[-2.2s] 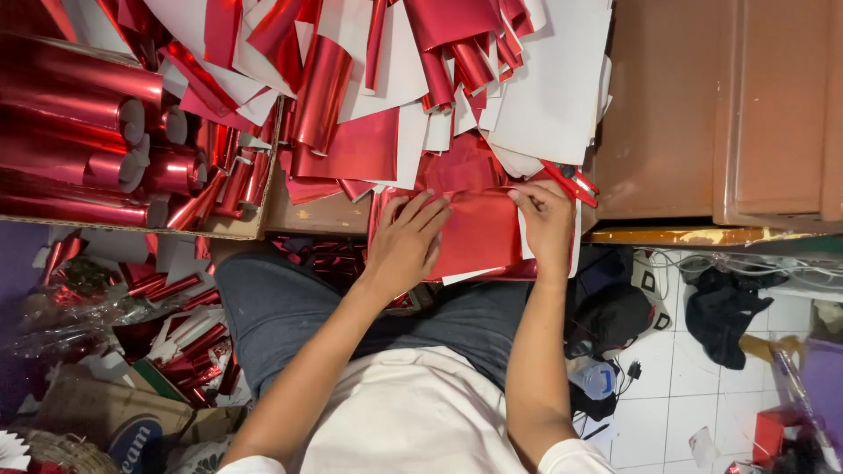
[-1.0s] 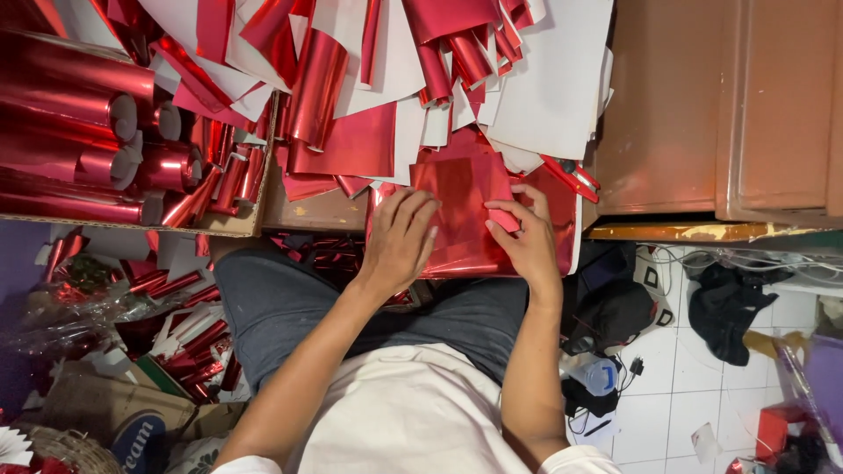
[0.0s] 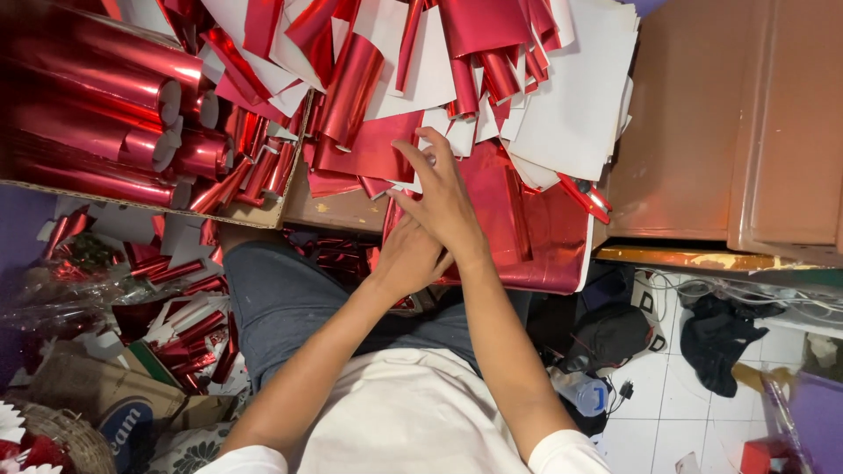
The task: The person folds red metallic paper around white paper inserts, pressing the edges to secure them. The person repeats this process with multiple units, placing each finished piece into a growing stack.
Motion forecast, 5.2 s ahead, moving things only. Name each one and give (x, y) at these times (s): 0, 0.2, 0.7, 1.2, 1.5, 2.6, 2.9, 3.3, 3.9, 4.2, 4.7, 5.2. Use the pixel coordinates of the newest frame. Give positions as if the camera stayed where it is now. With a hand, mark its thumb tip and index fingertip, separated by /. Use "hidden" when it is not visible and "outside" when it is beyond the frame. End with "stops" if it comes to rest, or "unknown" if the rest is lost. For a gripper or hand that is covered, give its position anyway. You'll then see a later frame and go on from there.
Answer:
stack of red foil sheets with white backs: (482, 208) (482, 207) (487, 212) (461, 262) (466, 264) (463, 246) (464, 245) (460, 242) (456, 238) (452, 247) (458, 243) (469, 233)
red foil sheet: (375, 147) (375, 147) (375, 150) (476, 204) (479, 220) (460, 236) (458, 235) (454, 233) (452, 232) hidden hidden hidden
white-backed red foil sheet: hidden hidden hidden (412, 146) (412, 146) (412, 146) (412, 146) (412, 146) (412, 146) (412, 145) (459, 230) (469, 223)
left hand: (453, 244)/(454, 223) (454, 243)/(454, 222) (456, 245)/(455, 222) (442, 245)/(444, 228) (434, 239)/(446, 205) (471, 217)/(453, 182) (458, 220)/(446, 188) (446, 208)/(438, 185) (436, 236)/(444, 214) (439, 241)/(445, 214) (429, 256)/(438, 222) (435, 248)/(438, 219)
right hand: (390, 192)/(394, 145) (393, 186)/(388, 152) (399, 178)/(390, 166) (530, 212)/(522, 197) (528, 236)/(510, 216) (471, 241)/(462, 222) (476, 239)/(460, 209) (475, 243)/(451, 218) (466, 236)/(471, 194) (446, 175)/(431, 164) (500, 202)/(490, 194) (500, 204)/(503, 185)

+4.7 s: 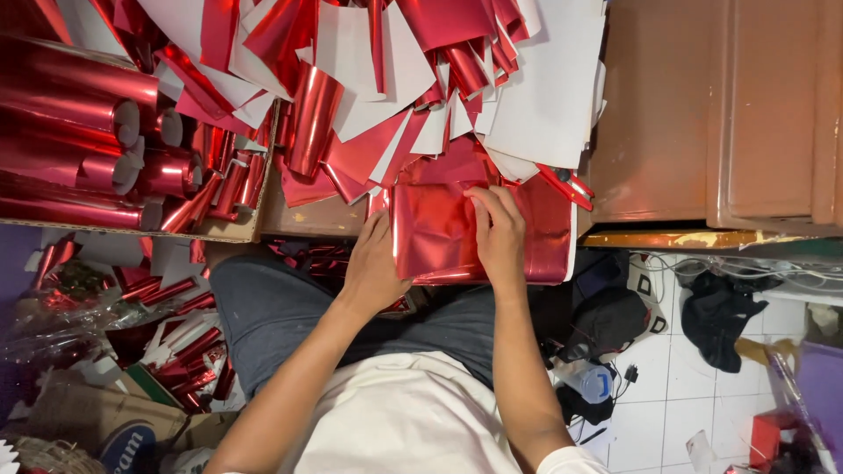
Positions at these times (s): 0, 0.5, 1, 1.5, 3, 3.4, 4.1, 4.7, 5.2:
stack of red foil sheets with white backs: (437, 244) (447, 232) (443, 236) (442, 235) (447, 230) (459, 228) (464, 226) (465, 226) (483, 218)
left hand: (410, 258)/(415, 223) (415, 250)/(415, 220) (411, 240)/(419, 215) (431, 238)/(435, 214) (412, 242)/(419, 218) (441, 247)/(449, 223) (434, 250)/(441, 226) (449, 240)/(393, 171) (471, 227)/(434, 170)
right hand: (476, 199)/(464, 192) (475, 201)/(478, 182) (453, 227)/(442, 199) (449, 226)/(441, 197) (479, 180)/(488, 168) (495, 180)/(490, 160) (463, 225)/(485, 167) (494, 246)/(530, 195) (508, 223)/(526, 212)

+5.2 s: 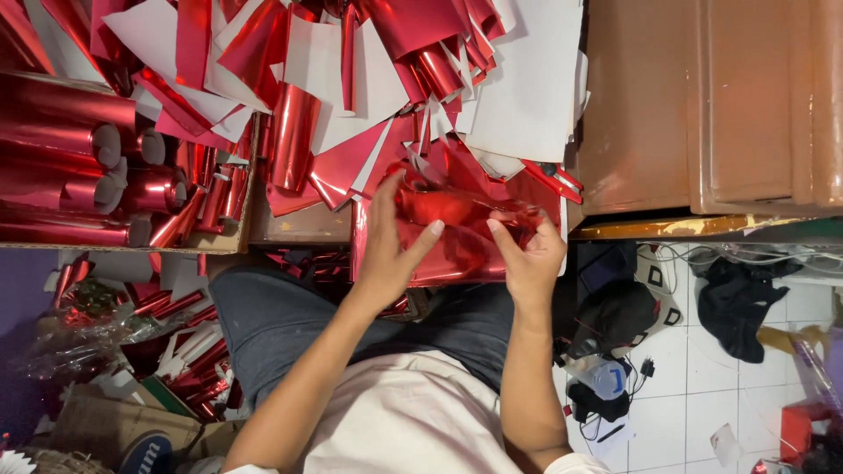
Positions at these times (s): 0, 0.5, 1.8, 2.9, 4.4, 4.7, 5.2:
stack of red foil sheets with white backs: (458, 217) (455, 193) (463, 206) (463, 216) (443, 204) (441, 216) (440, 207)
left hand: (442, 226)/(406, 172) (485, 267)/(435, 199) (419, 202)/(423, 178) (428, 209)/(426, 187) (417, 218)/(391, 181) (427, 264)/(416, 199) (398, 251)/(408, 225)
right hand: (486, 220)/(503, 209) (446, 225)/(454, 215) (471, 210)/(481, 195) (473, 222)/(482, 204) (470, 211)/(483, 181) (471, 213)/(470, 186) (444, 268)/(455, 226)

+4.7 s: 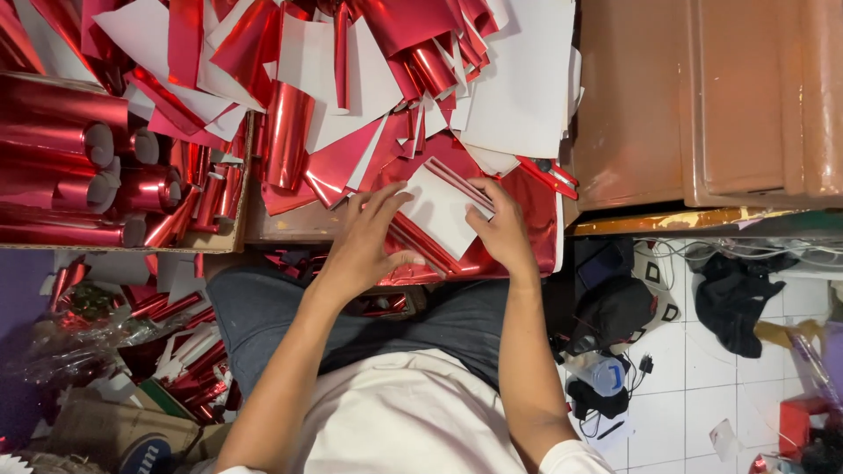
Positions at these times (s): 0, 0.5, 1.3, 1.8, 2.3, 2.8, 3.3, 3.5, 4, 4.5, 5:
stack of red foil sheets with white backs: (437, 213) (436, 204) (439, 198) (444, 199) (446, 200) (451, 228) (440, 224) (436, 228) (450, 221) (435, 203) (428, 204)
left hand: (423, 261)/(412, 196) (395, 249)/(405, 223) (402, 246)/(412, 242) (404, 241)/(415, 235) (421, 241)/(427, 230) (406, 237)/(405, 227) (397, 231)/(388, 208) (397, 227)/(393, 210) (383, 224)/(389, 219) (412, 241)/(417, 242) (406, 253)/(411, 250)
right hand: (467, 211)/(466, 183) (441, 266)/(451, 223) (443, 257)/(436, 243) (451, 252)/(442, 244) (453, 248)/(445, 246) (475, 233)/(490, 230) (484, 217)/(486, 193) (477, 216)/(479, 190) (482, 214)/(521, 181) (435, 267)/(437, 247) (448, 258)/(440, 250)

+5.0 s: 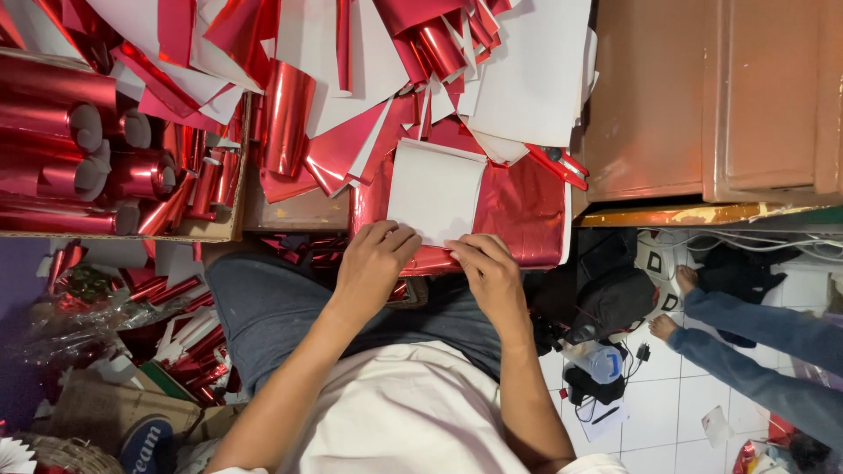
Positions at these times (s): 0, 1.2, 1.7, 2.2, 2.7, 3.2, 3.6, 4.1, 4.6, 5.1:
right hand: (455, 252)/(447, 243) (449, 247)/(442, 245) (452, 244)/(443, 242) (446, 248)/(441, 240) (441, 248)/(437, 241) (446, 239)/(440, 238) (444, 239)/(437, 237) (445, 247)/(438, 231) (447, 239)/(439, 227) (448, 236)/(441, 230)

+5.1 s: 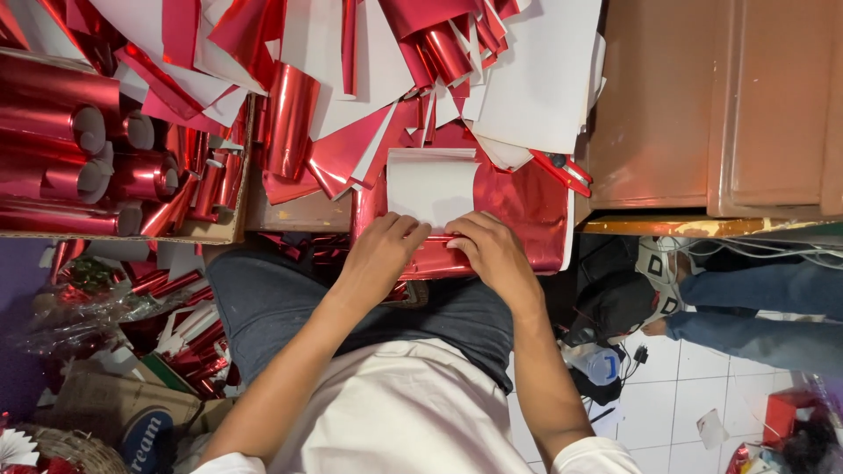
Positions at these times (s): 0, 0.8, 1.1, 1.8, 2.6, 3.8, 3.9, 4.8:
stack of red foil sheets with white backs: (432, 194) (430, 198) (426, 195) (426, 193) (418, 177) (429, 186) (427, 182) (429, 193)
left hand: (411, 243)/(425, 234) (409, 243)/(417, 245) (406, 243)/(415, 246) (413, 238)/(423, 236) (413, 220)/(423, 216) (416, 219)/(425, 213) (416, 212)/(424, 207) (413, 210)/(422, 209)
right hand: (448, 241)/(442, 235) (447, 247)/(446, 237) (445, 243)/(440, 237) (444, 234)/(443, 234) (444, 210)/(438, 210) (445, 211)/(438, 211) (447, 205)/(439, 203) (445, 214)/(439, 210)

